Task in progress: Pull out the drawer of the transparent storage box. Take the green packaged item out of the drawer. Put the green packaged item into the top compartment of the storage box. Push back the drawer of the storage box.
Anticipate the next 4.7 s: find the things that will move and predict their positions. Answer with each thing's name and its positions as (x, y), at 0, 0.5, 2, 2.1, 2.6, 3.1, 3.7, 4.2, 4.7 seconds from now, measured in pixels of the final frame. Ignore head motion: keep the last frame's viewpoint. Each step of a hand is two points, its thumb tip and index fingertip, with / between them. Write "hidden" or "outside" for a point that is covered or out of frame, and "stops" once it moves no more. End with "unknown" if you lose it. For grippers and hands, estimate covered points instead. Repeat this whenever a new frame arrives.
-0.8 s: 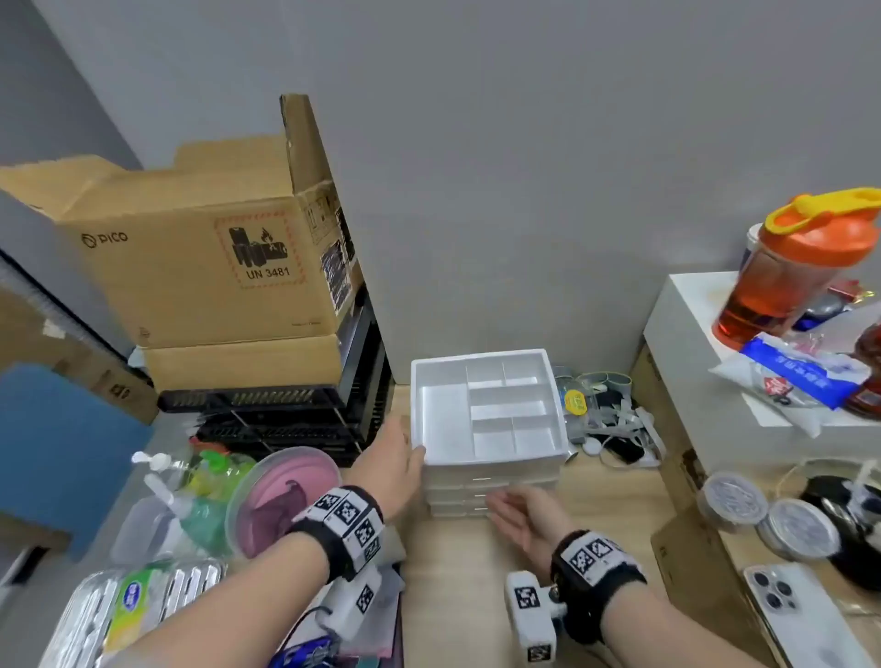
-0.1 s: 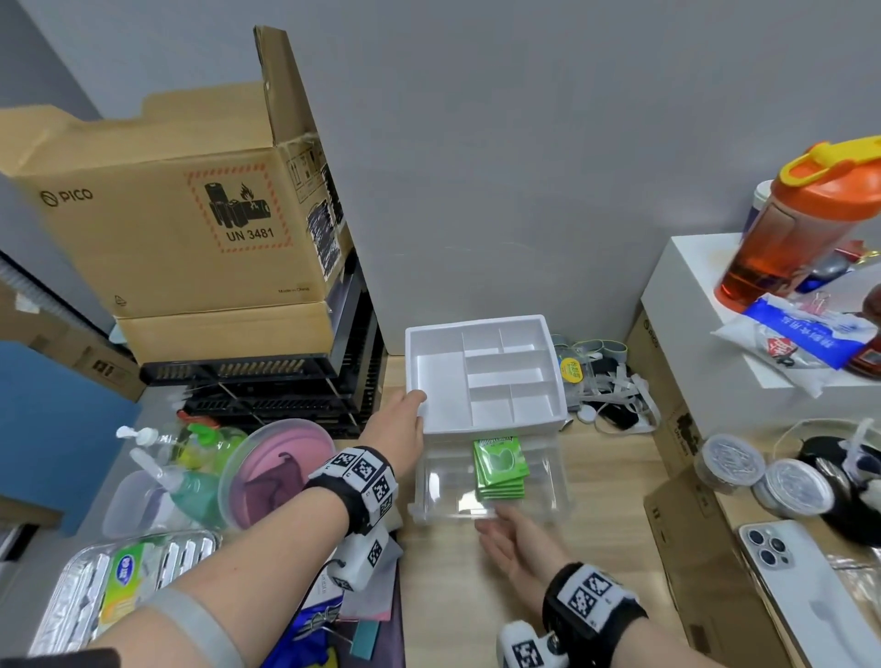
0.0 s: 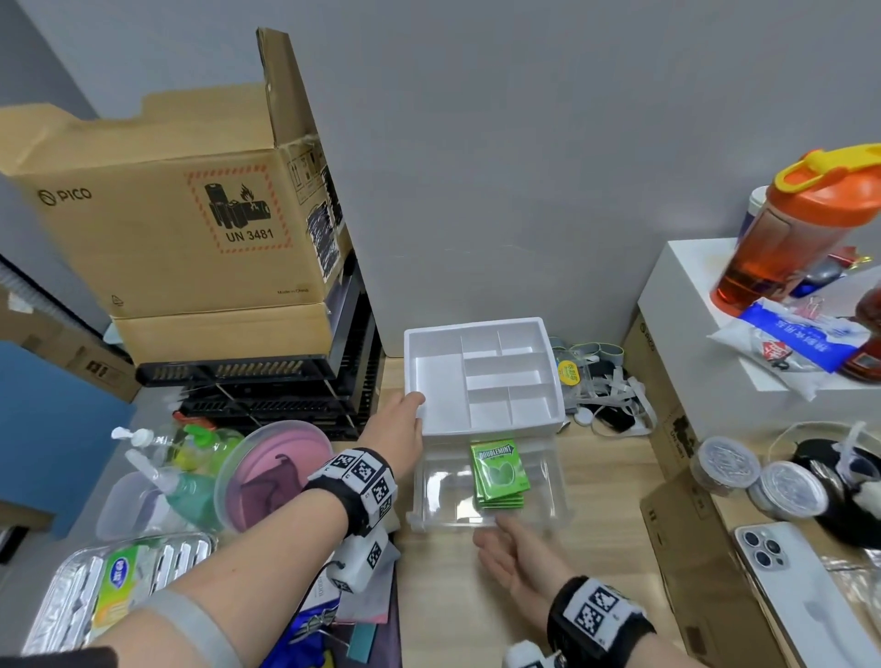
clear plastic drawer: (489, 483) (487, 482) (487, 482) (487, 482) (487, 482) (487, 482) (487, 482) (488, 478) (478, 461)
stack of green gum packs: (498, 472) (495, 473) (437, 357) (440, 358) (435, 360) (435, 371) (440, 382) stops
left hand: (416, 419)/(422, 399) (472, 483)/(467, 503) (440, 374)/(422, 344) (436, 374)/(422, 344) (426, 364)/(415, 321) (426, 381)/(416, 332) (433, 392)/(418, 332) (426, 398)/(413, 345) (413, 406)/(413, 412)
right hand: (492, 520)/(486, 529) (510, 461)/(519, 473) (429, 374)/(441, 346) (436, 374)/(451, 344) (443, 362)/(448, 327) (443, 371)/(452, 339) (462, 485)/(466, 485) (471, 538)/(487, 531) (482, 481)/(482, 457)

